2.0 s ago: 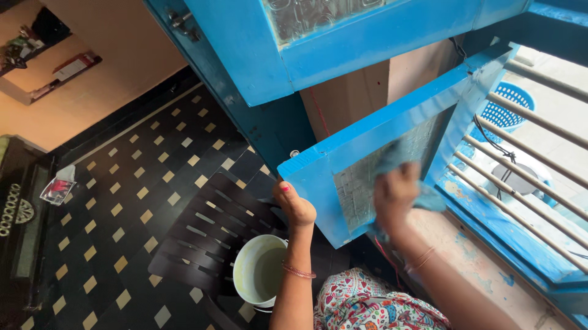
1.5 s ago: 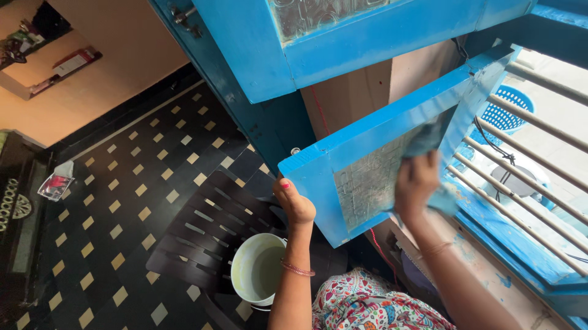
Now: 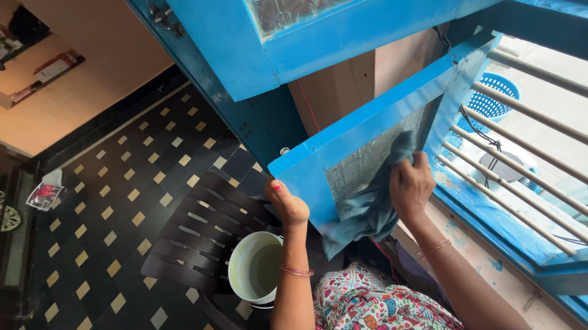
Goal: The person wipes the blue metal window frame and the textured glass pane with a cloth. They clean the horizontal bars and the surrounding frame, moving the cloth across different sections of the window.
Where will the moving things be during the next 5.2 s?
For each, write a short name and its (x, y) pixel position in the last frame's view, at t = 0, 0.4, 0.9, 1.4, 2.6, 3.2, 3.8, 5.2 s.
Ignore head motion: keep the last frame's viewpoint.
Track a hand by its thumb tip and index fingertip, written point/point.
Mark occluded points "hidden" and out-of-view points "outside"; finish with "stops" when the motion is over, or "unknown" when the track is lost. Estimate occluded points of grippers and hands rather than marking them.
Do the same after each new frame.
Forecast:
blue-grey cleaning cloth: (369, 206) (373, 184) (381, 184) (398, 227) (410, 153) (421, 138) (476, 70) (453, 152)
small blue shutter with textured glass: (384, 151) (379, 151) (395, 154) (410, 155) (409, 139) (411, 140) (402, 136) (403, 121)
left hand: (273, 183)/(295, 164) (274, 188)/(299, 171) (279, 185)/(300, 165) (305, 176)/(309, 165) (378, 124)/(357, 104) (380, 120)/(355, 101) (376, 122)/(349, 103) (350, 142)/(343, 126)
right hand: (392, 167)/(394, 165) (373, 187)/(375, 185) (380, 179)/(383, 176) (397, 217)/(400, 210) (384, 162)/(405, 143) (393, 149)/(411, 133) (439, 96)/(474, 72) (418, 158)/(438, 150)

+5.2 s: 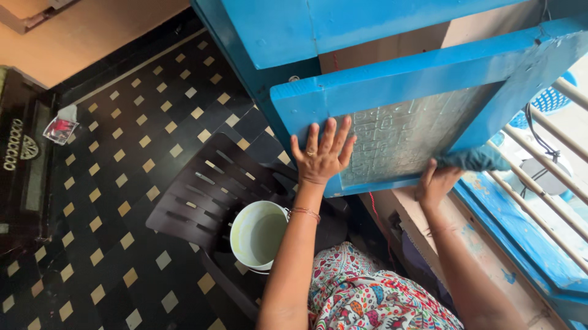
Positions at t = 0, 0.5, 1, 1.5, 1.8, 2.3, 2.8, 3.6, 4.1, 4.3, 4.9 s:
blue-grey cleaning cloth: (470, 159) (357, 183) (368, 196) (297, 227) (282, 148) (302, 209) (306, 222) (395, 248) (553, 283) outside outside
small blue shutter with textured glass: (413, 124) (393, 132) (388, 129) (375, 136) (370, 145) (389, 137) (364, 135) stops
left hand: (356, 135)/(349, 117) (330, 182)/(325, 165) (324, 222)/(315, 185) (323, 217)/(331, 207) (297, 205)/(307, 200) (303, 215)/(313, 218) (301, 215)/(311, 220) (371, 209)/(388, 223) (527, 242)/(527, 230) outside outside
right hand: (431, 160)/(455, 155) (340, 197)/(347, 187) (346, 201)/(358, 189) (291, 182)/(301, 170) (258, 164)/(260, 153) (286, 188)/(294, 182) (305, 223)/(307, 201) (417, 266)/(428, 245) (576, 312)/outside outside outside

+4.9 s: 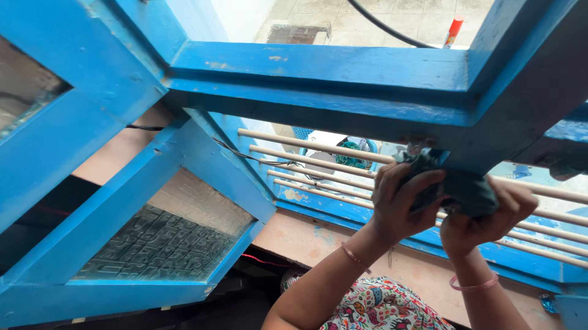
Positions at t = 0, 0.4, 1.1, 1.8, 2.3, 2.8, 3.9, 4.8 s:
blue-grey cleaning cloth: (450, 186) (395, 211) (372, 273) outside outside outside outside outside
left hand: (445, 191)/(438, 173) (387, 209)/(381, 198) (365, 256)/(359, 247) (442, 300)/(449, 305) outside outside outside outside
right hand: (458, 203)/(485, 182) (405, 219)/(419, 210) (384, 270)/(393, 261) outside outside unknown

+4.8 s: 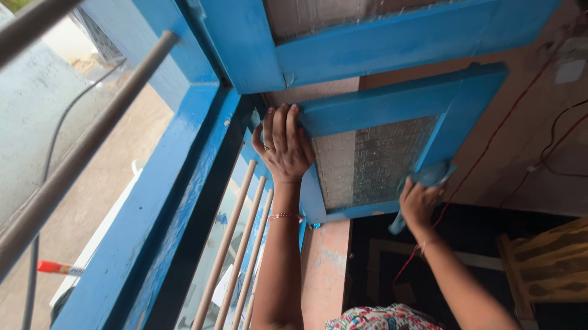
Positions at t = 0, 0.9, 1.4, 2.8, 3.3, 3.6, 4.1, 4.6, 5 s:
blue-grey cleaning cloth: (427, 182) (338, 126) (447, 141) (323, 201) (344, 210) (341, 170) (407, 139) (401, 174) (392, 217)
left hand: (296, 127)/(293, 106) (294, 131)/(290, 110) (294, 136)/(289, 115) (283, 213)/(284, 203) (278, 200)/(280, 190) (297, 186)/(295, 179) (305, 180)/(280, 164) (313, 199)/(291, 182) (386, 238)/(372, 216)
right hand: (407, 179)/(429, 170) (335, 121)/(346, 107) (398, 107)/(409, 96) (292, 194)/(284, 186) (317, 203)/(308, 198) (324, 164)/(322, 155) (387, 151)/(389, 142) (406, 161)/(411, 156) (392, 211)/(405, 202)

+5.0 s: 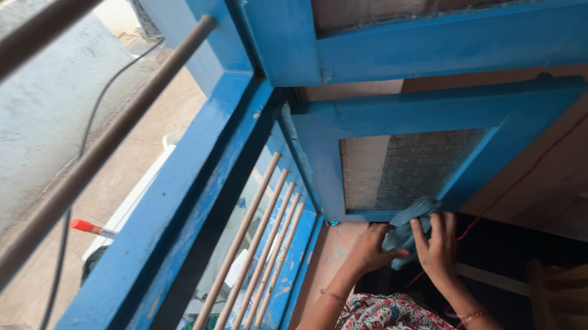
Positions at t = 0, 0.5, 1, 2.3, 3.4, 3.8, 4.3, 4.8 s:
blue-grey cleaning cloth: (411, 227) (406, 242) (377, 271) (321, 170) (362, 208) (399, 174) (384, 212) (416, 170)
left hand: (402, 248)/(390, 224) (393, 238)/(391, 238) (373, 258)/(364, 251) (335, 239)/(320, 227) (363, 223)/(348, 214) (371, 225)/(356, 215) (381, 229)/(367, 219) (383, 236)/(369, 225)
right hand: (412, 222)/(427, 214) (440, 224)/(440, 219) (399, 265)/(403, 250) (303, 174)/(305, 152) (364, 204)/(358, 193) (384, 172)/(396, 161) (390, 211)/(387, 204) (398, 162)/(419, 144)

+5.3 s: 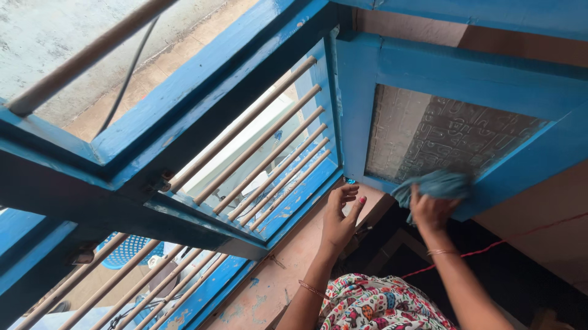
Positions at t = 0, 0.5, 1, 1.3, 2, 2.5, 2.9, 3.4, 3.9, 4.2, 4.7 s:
blue-grey cleaning cloth: (434, 188) (503, 158) (477, 201) (537, 129) (353, 117) (377, 189) (413, 203) (414, 203) (470, 188) (468, 144) (392, 171)
left hand: (365, 199)/(357, 187) (397, 204)/(390, 192) (409, 204)/(401, 193) (404, 204)/(396, 192) (339, 199)/(348, 196) (344, 208)/(356, 203) (360, 197)/(373, 193) (366, 189)/(376, 187) (356, 182)/(364, 181) (353, 179)/(361, 179) (362, 176)/(371, 178)
right hand: (417, 183)/(443, 173) (509, 141)/(554, 128) (459, 190)/(487, 181) (515, 107)/(559, 90) (330, 122)/(329, 110) (366, 194)/(354, 183) (397, 210)/(385, 201) (417, 201)/(416, 213) (488, 159)/(513, 147) (430, 130)/(459, 134) (376, 178)/(386, 177)

